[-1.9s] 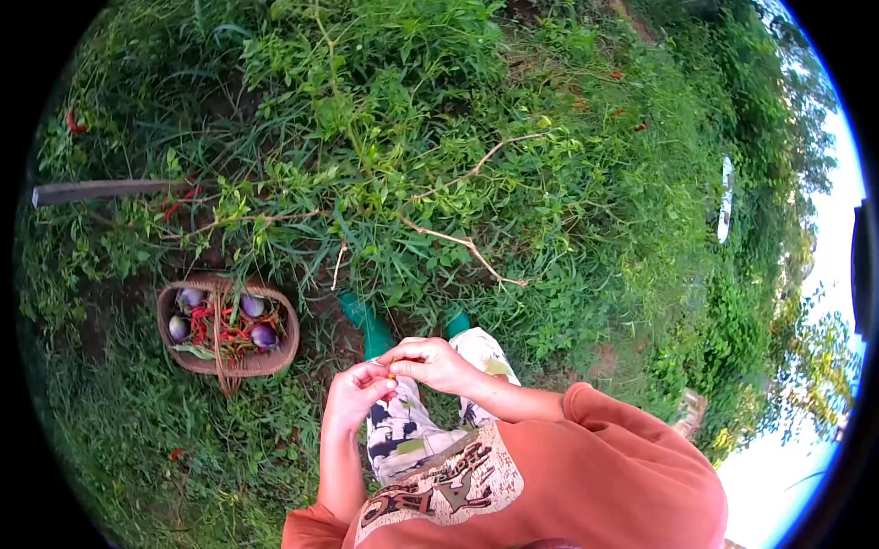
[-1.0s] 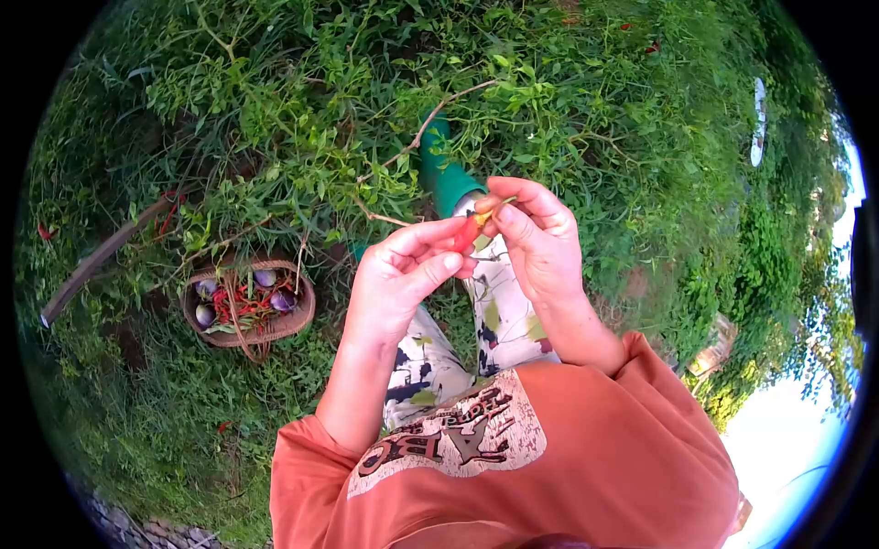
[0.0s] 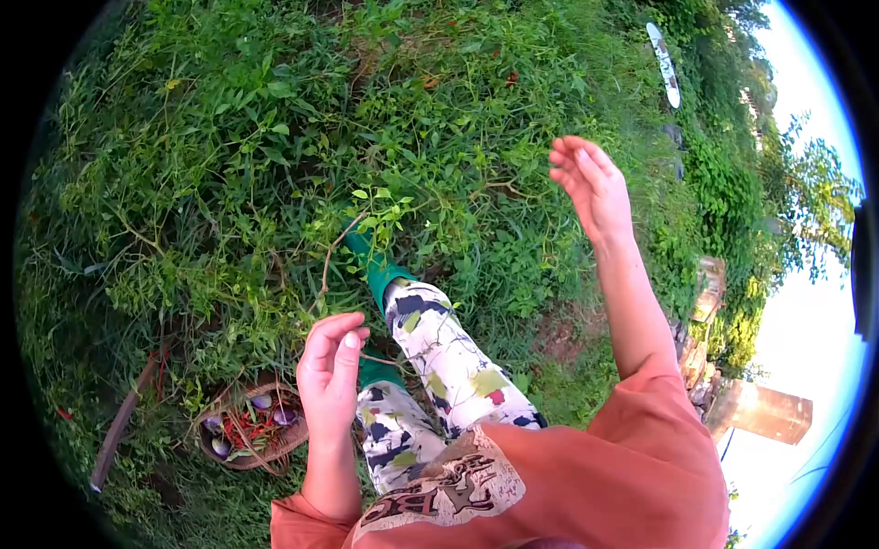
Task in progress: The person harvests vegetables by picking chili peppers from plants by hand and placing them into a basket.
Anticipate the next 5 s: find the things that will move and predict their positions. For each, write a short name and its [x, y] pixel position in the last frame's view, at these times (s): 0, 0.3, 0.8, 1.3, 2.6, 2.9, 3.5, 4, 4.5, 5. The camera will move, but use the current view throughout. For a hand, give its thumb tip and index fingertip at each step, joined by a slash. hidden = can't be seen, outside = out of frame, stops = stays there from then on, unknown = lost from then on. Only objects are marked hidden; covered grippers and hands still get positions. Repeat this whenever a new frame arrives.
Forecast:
left hand: [352, 336]/[356, 320] [353, 307]/[358, 298] [416, 222]/[416, 212] [484, 126]/[479, 128] [356, 147]/[358, 154] [361, 152]/[362, 159] [365, 158]/[366, 164] [356, 158]/[358, 161] [360, 165]/[363, 168] [358, 167]/[360, 172]
right hand: [584, 148]/[570, 135] [521, 65]/[519, 59] [508, 56]/[504, 57] [537, 48]/[538, 52] [510, 54]/[514, 56] [512, 59]/[516, 61] [533, 74]/[535, 77] [531, 67]/[533, 71] [517, 47]/[518, 51] [497, 33]/[496, 37]

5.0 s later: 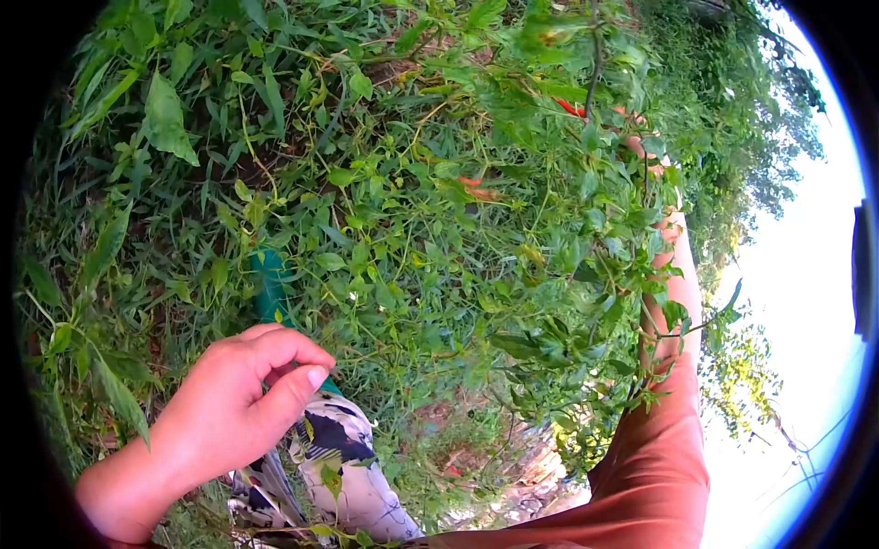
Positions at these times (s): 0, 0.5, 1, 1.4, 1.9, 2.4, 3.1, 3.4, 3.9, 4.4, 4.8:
red chili pepper: [570, 107] [570, 107] [563, 98] [556, 90] [547, 79] [468, 127] [385, 279] [337, 431] hidden outside [156, 501]
left hand: [318, 377]/[317, 372] [531, 119]/[555, 107] [577, 118]/[584, 107] [576, 131]/[557, 118] [523, 27]/[527, 35] [460, 77]/[471, 88] [403, 222]/[419, 234] [363, 423]/[411, 402] unknown
right hand: [630, 175]/[619, 174] [616, 146]/[606, 130] [586, 138]/[583, 127] [630, 134]/[630, 125] [654, 98]/[645, 107] [630, 125]/[641, 128] [636, 131]/[638, 126] [682, 226]/[686, 228] unknown

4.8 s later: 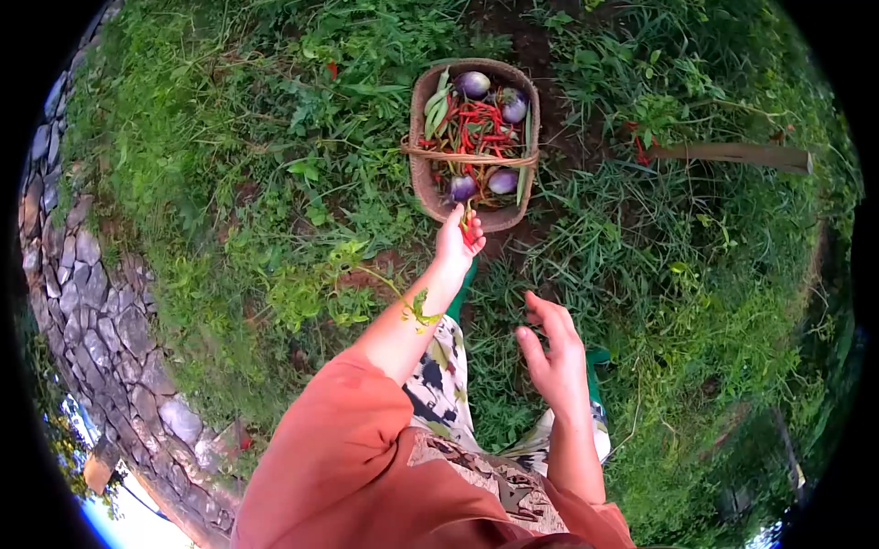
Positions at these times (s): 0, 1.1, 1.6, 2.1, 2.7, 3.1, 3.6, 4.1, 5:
wicker basket of vegetables: [474, 144] [474, 144] [474, 144] [474, 144] [474, 144] [473, 135] [472, 135] [462, 75] outside
red chili pepper: hidden [340, 92] [368, 131] [452, 215] [443, 185] hidden hidden hidden hidden
left hand: [457, 204]/[471, 213] [400, 286]/[419, 277] [396, 297]/[413, 291] [404, 296]/[418, 291] [432, 194]/[435, 192] [426, 168]/[433, 173] [444, 135]/[453, 141] [445, 5]/[453, 10] outside
right hand: [525, 333]/[535, 298] [330, 53]/[327, 60] [351, 92]/[347, 95] [455, 191]/[456, 186] [467, 160]/[470, 148] [464, 167]/[469, 154] [471, 152]/[476, 150] [522, 22]/outside [713, 69]/[703, 71]

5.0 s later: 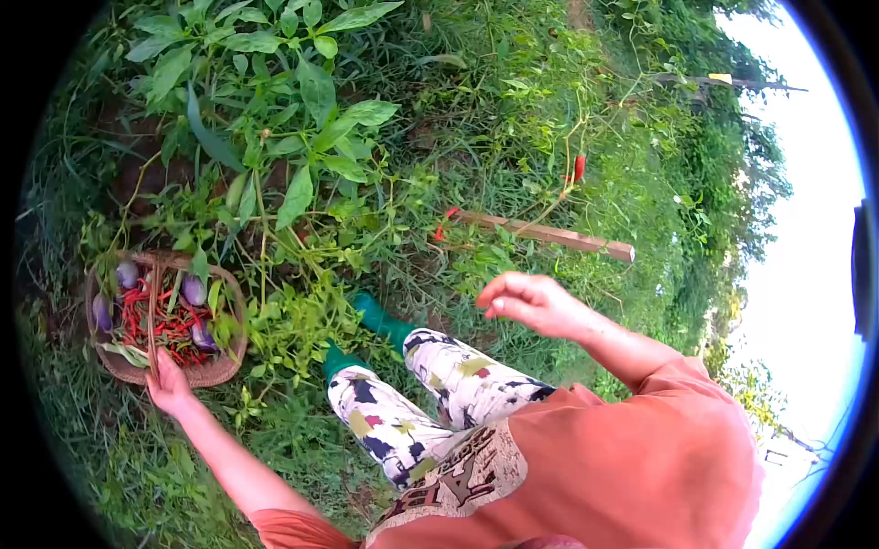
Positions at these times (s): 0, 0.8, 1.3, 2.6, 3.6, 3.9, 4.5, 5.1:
red chili pepper: [578, 167] [607, 147] [611, 164] hidden [284, 517] [187, 436] hidden hidden
left hand: [145, 370]/[147, 352] [227, 379]/[233, 350] [357, 440]/[369, 414] [489, 533]/[478, 502] outside outside unknown
right hand: [504, 301]/[491, 294] [599, 167]/[606, 153] [622, 177]/[618, 174] [653, 146]/[636, 141] [253, 544]/[240, 525] [169, 454]/[157, 417] unknown

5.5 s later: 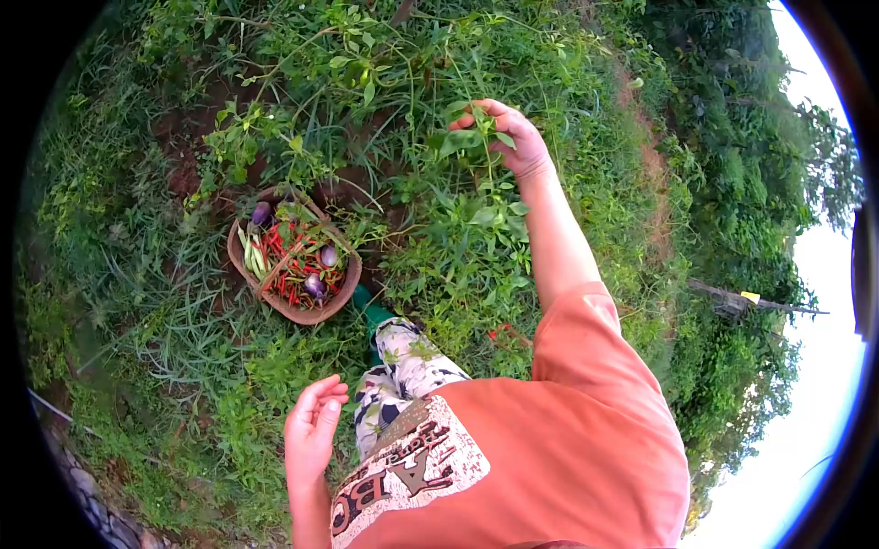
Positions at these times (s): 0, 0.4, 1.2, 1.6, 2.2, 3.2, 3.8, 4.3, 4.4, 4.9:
bunch of brownish-green chili peppers: [444, 122] [438, 138] [494, 178] hidden hidden [424, 123] [414, 130] [398, 106] [400, 107] [412, 101]
left hand: [335, 402]/[334, 379] [355, 260]/[358, 243] [433, 109]/[438, 113] [450, 116]/[449, 121] [467, 137]/[464, 145] [411, 137]/[410, 134] [409, 38]/[404, 47] [375, 45]/[384, 59] [372, 45]/[381, 58] [373, 59]/[377, 58]
right hand: [496, 118]/[469, 107] [442, 123]/[434, 124] [488, 142]/[478, 138] [464, 187]/[450, 179] [461, 191]/[456, 184] [457, 88]/[446, 89] [434, 79]/[430, 77] [404, 50]/[406, 52] [396, 55]/[399, 56] [393, 60]/[388, 68]

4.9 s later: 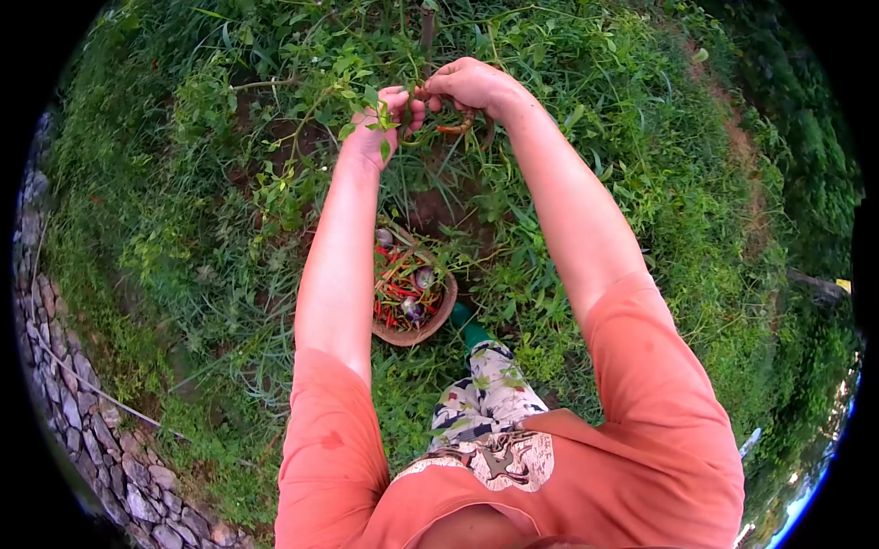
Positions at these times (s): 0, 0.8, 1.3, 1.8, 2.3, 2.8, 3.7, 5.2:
bunch of brownish-green chili peppers: [461, 126] [469, 244] [451, 321] [479, 207] [512, 58] [494, 72] [474, 155] [452, 297]
left hand: [405, 92]/[411, 89] [425, 221]/[447, 217] [400, 316]/[410, 313] [378, 339]/[377, 332] [390, 337]/[393, 329] [394, 334]/[397, 329] [405, 325]/[409, 320] [456, 300]/[452, 298]
right hand: [428, 88]/[427, 97] [455, 200]/[449, 203] [438, 289]/[436, 289] [437, 246]/[430, 242] [490, 49]/[497, 42] [505, 45]/[492, 50] [485, 134]/[468, 114] [501, 196]/[502, 186]

